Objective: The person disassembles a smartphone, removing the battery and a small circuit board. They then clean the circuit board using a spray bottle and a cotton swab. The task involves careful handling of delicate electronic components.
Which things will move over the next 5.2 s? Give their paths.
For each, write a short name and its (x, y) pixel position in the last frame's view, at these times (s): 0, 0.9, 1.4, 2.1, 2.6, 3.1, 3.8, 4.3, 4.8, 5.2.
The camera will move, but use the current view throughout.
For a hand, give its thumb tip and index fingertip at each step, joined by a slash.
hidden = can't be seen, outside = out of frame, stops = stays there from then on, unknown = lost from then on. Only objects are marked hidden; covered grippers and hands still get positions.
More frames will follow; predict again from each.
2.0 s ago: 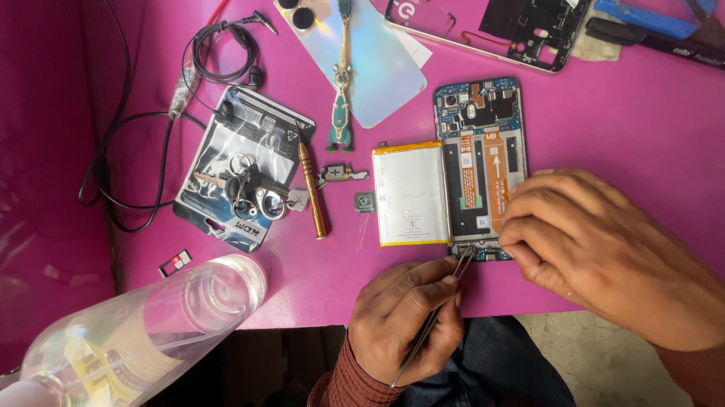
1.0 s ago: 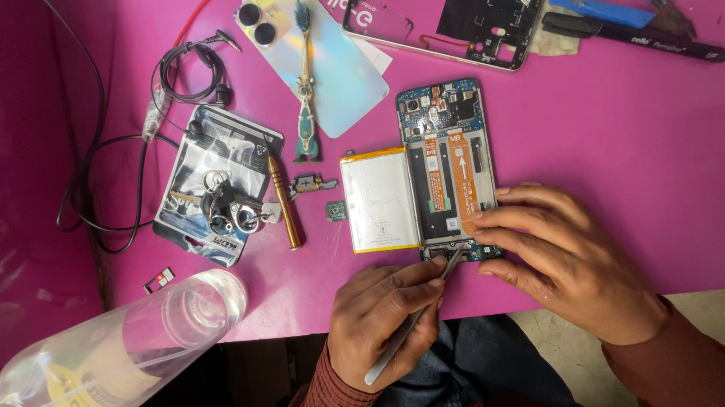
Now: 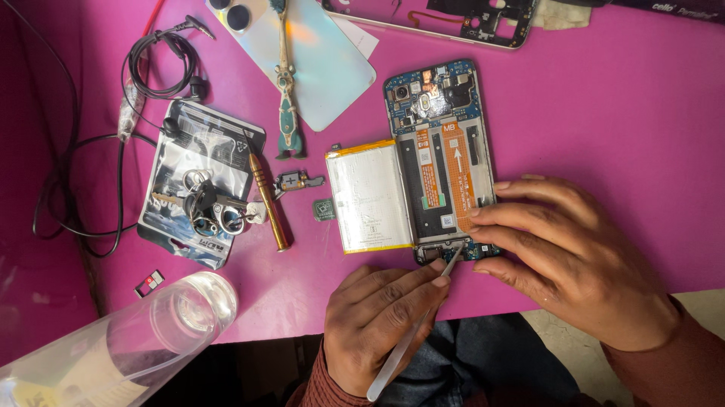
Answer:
metal tweezers: (417, 321) (429, 330) (422, 328) (408, 322) (415, 324) (420, 324) (383, 312) (425, 326) (428, 321) (437, 326)
left hand: (444, 297)/(440, 276) (445, 300)/(450, 284) (447, 303)/(446, 288) (440, 303)/(441, 285) (447, 305)/(443, 283) (450, 305)/(449, 282) (417, 293)/(401, 270) (454, 298)/(449, 278) (457, 293)/(456, 276) (460, 294)/(458, 275)
right hand: (479, 277)/(475, 235) (480, 273)/(474, 231) (479, 274)/(474, 235) (478, 272)/(473, 233) (477, 277)/(474, 229) (478, 274)/(475, 232) (461, 271)/(468, 254) (503, 251)/(519, 244) (523, 251)/(531, 259) (494, 276)/(488, 222)

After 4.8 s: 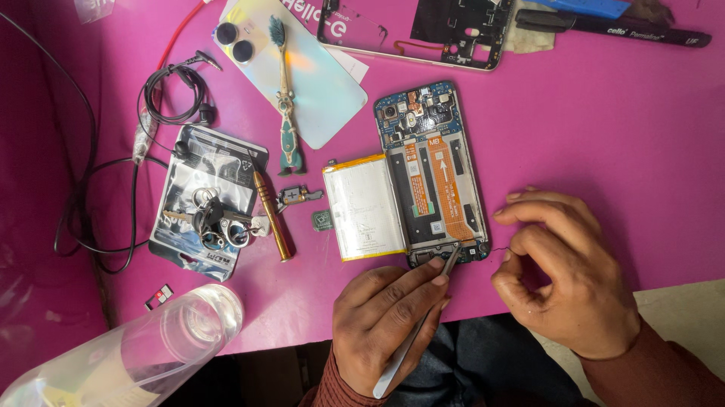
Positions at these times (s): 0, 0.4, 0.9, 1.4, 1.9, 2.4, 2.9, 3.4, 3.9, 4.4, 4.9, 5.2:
metal tweezers: (418, 320) (425, 324) (451, 324) (449, 327) (449, 325) (421, 326) (424, 328) (437, 327) (449, 329) (440, 333) (357, 291) (373, 286)
left hand: (445, 294)/(442, 276) (448, 294)/(444, 275) (453, 308)/(463, 278) (451, 310)/(461, 280) (453, 304)/(461, 278) (444, 299)/(445, 277) (437, 291)/(446, 273) (455, 296)/(460, 274) (467, 293)/(458, 284) (457, 287)/(455, 271) (407, 273)/(380, 244) (421, 283)/(396, 242)
right hand: (509, 254)/(516, 261) (482, 278)/(474, 227) (473, 265)/(464, 230) (475, 269)/(468, 235) (477, 266)/(475, 241) (475, 271)/(474, 237) (475, 264)/(474, 238) (475, 266)/(474, 238) (476, 264)/(475, 238) (477, 268)/(472, 236) (479, 261)/(476, 237) (477, 258)/(468, 233)

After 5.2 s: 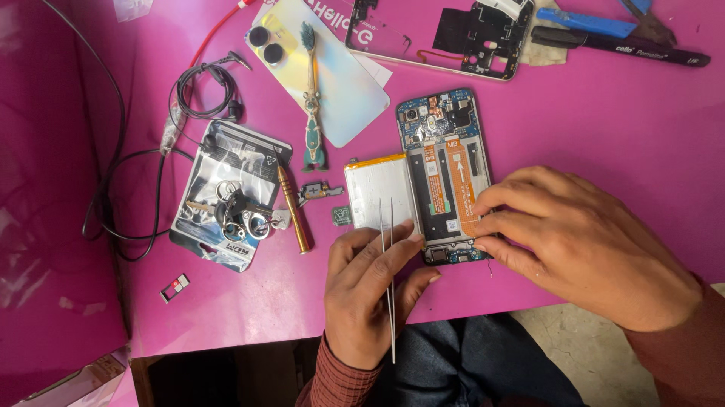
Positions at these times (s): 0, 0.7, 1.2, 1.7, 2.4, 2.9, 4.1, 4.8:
metal tweezers: (390, 280) (398, 284) (347, 219) (323, 224) stops
left hand: (437, 276)/(415, 235) (439, 277)/(422, 241) (347, 221)/(355, 174) (473, 285)/(455, 246) (460, 273)/(462, 246) (453, 276)/(456, 254) (461, 278)/(465, 250) (451, 279)/(448, 252)
right hand: (491, 253)/(482, 230) (497, 254)/(490, 229) (497, 268)/(500, 248) (502, 259)/(500, 241) (500, 262)/(498, 241) (498, 262)/(496, 241) (495, 264)/(498, 244) (525, 285)/(518, 234)

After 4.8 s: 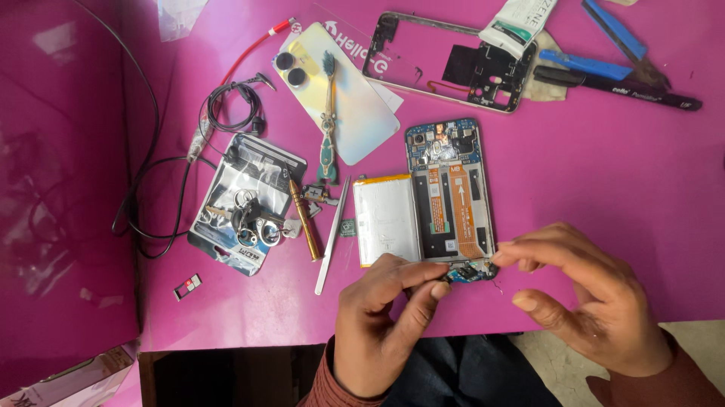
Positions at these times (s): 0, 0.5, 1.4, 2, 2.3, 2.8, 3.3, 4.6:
left hand: (441, 290)/(440, 265) (450, 291)/(448, 262) (433, 270)/(431, 245) (433, 268)/(429, 243) (434, 267)/(429, 245) (434, 266)/(429, 245) (435, 266)/(429, 241) (438, 270)/(431, 249)
right hand: (512, 300)/(508, 251) (487, 289)/(488, 248) (487, 289)/(485, 250) (483, 289)/(484, 249) (484, 290)/(485, 249) (484, 290)/(484, 250) (482, 286)/(482, 247) (474, 275)/(477, 242)

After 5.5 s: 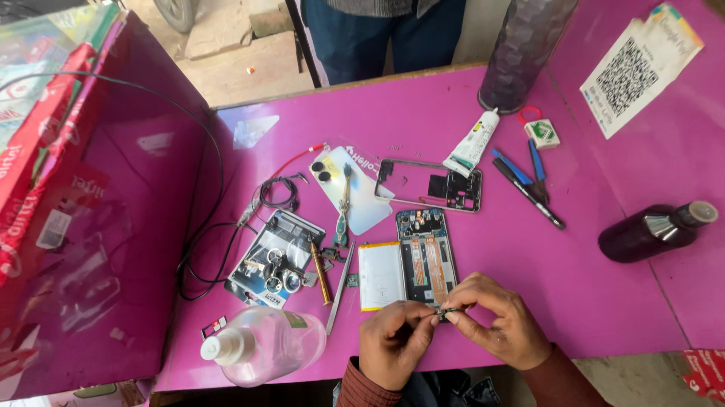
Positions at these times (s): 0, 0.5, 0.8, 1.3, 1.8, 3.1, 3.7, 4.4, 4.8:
small blue circuit board: (445, 312) (441, 310) (448, 287) (443, 286) (444, 282) (444, 278) (453, 282) (473, 319) (471, 325)
left hand: (431, 321)/(429, 315) (433, 316)/(430, 309) (435, 296)/(435, 281) (439, 303)/(433, 279) (433, 295)/(427, 271) (430, 287)/(427, 273) (434, 292)/(432, 283) (451, 321)/(445, 318) (455, 327)/(445, 321)
right hand: (452, 317)/(453, 308) (449, 313)/(451, 305) (457, 295)/(452, 272) (457, 295)/(453, 271) (456, 295)/(454, 270) (458, 287)/(455, 263) (470, 294)/(470, 275) (479, 325)/(476, 315) (474, 333)/(476, 324)

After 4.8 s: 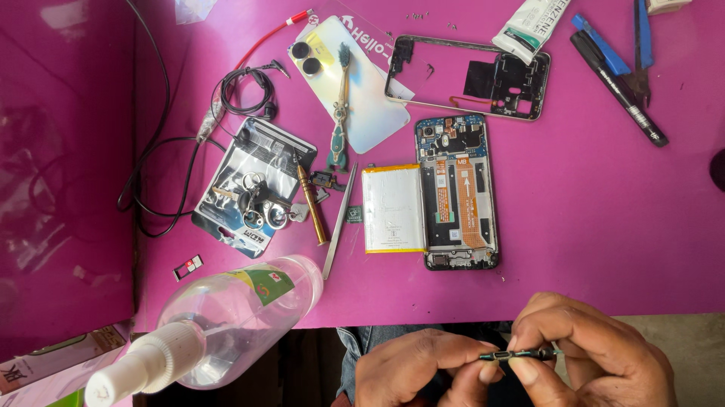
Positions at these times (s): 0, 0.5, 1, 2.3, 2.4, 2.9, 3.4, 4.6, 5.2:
small blue circuit board: (518, 354) (523, 380) (525, 378) (500, 362) (501, 356) (509, 362) (520, 373) (507, 364) (513, 369)
left hand: (499, 361)/(483, 350) (500, 367)/(497, 360) (500, 371)/(484, 366) (464, 349)/(465, 357) (465, 350)/(466, 358) (476, 363)/(476, 377) (515, 378)/(493, 356) (488, 355)/(474, 354) (477, 351)/(485, 348)
right hand: (516, 356)/(521, 347) (518, 366)/(529, 355) (526, 379)/(528, 359) (541, 374)/(526, 349) (537, 372)/(525, 345) (532, 381)/(522, 335) (531, 397)/(512, 352) (526, 374)/(502, 344) (525, 362)/(508, 333)

